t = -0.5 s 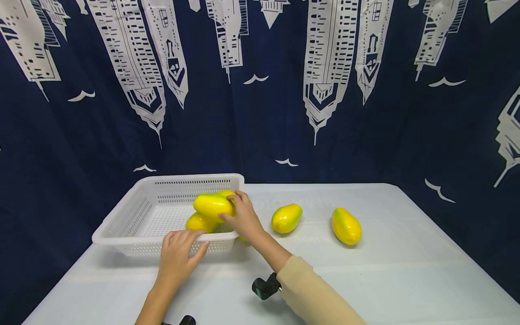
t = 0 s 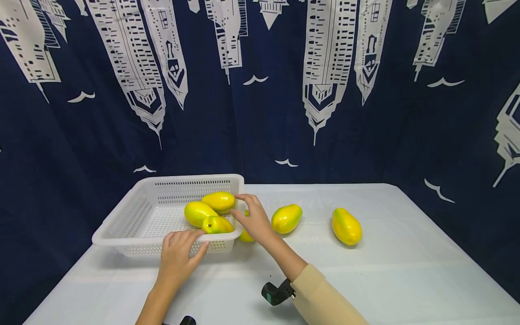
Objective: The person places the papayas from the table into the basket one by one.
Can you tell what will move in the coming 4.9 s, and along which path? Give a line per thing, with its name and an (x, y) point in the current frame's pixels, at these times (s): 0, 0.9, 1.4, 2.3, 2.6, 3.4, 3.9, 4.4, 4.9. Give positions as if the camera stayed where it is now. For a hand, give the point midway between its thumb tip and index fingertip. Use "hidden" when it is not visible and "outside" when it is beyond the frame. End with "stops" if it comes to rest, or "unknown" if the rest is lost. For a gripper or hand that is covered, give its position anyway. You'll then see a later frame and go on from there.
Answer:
right hand: (239, 203) (269, 211) (286, 216) (326, 226) (347, 223) (362, 228) stops

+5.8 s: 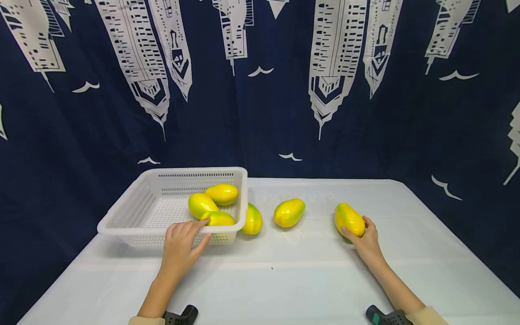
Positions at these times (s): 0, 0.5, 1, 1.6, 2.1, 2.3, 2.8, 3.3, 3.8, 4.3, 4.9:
yellow-green papaya: (349, 221) (350, 221) (350, 222) (350, 216) (342, 208) (338, 207) (327, 208) (315, 216) (300, 227) (287, 233) (268, 224)
right hand: (361, 223) (361, 220) (363, 220) (365, 214) (357, 206) (352, 204) (341, 206) (327, 213) (312, 224) (297, 232) (279, 222)

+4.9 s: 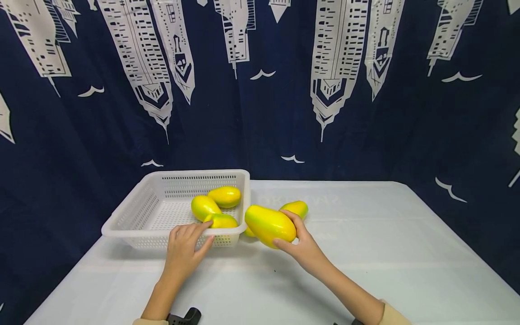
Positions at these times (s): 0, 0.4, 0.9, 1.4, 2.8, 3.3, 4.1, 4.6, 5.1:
yellow-green papaya: (271, 227) (261, 216) (248, 211) (238, 205) (224, 211) stops
right hand: (281, 224) (272, 214) (259, 209) (249, 202) (236, 208) (251, 202) (285, 206) (294, 210) (293, 211)

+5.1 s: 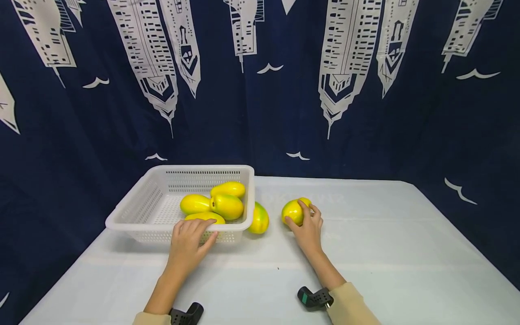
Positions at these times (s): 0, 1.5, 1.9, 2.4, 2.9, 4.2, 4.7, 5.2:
yellow-green papaya: (296, 212) (284, 212) (287, 211) (289, 206) (288, 200) (259, 200) (246, 207) (236, 203)
right hand: (298, 209) (293, 212) (297, 211) (300, 206) (298, 200) (269, 200) (256, 209) (245, 205)

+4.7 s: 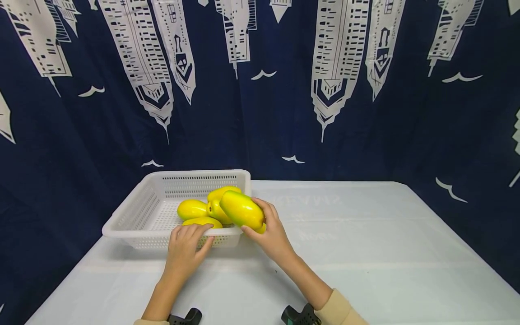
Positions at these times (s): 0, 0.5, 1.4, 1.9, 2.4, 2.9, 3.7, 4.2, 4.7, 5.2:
yellow-green papaya: (242, 210) (233, 206) (227, 221) stops
yellow-green papaya: (259, 227) (259, 227) (259, 227) (259, 227) (256, 221) (257, 220) (261, 218) (267, 216) (273, 211) (277, 206)
right hand: (252, 212) (241, 208) (269, 202) (266, 214) (261, 217) (261, 219) (267, 218) (275, 216) (281, 211) (285, 206)

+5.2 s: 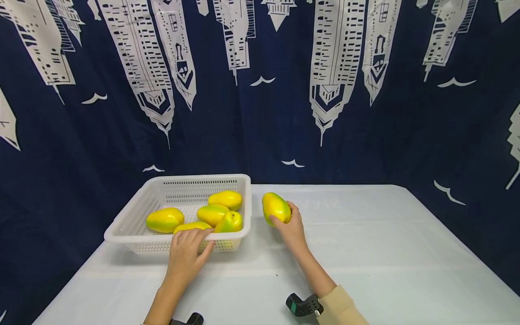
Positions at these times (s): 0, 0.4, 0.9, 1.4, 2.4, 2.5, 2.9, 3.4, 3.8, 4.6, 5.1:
yellow-green papaya: (276, 209) (275, 206) (264, 207) (250, 211) (239, 217) (237, 215) (227, 210) (222, 204) (219, 207) (208, 213) (208, 214)
right hand: (285, 209) (284, 206) (274, 206) (260, 210) (248, 215) (246, 214) (237, 208) (230, 203) (231, 203) (227, 211) (243, 209)

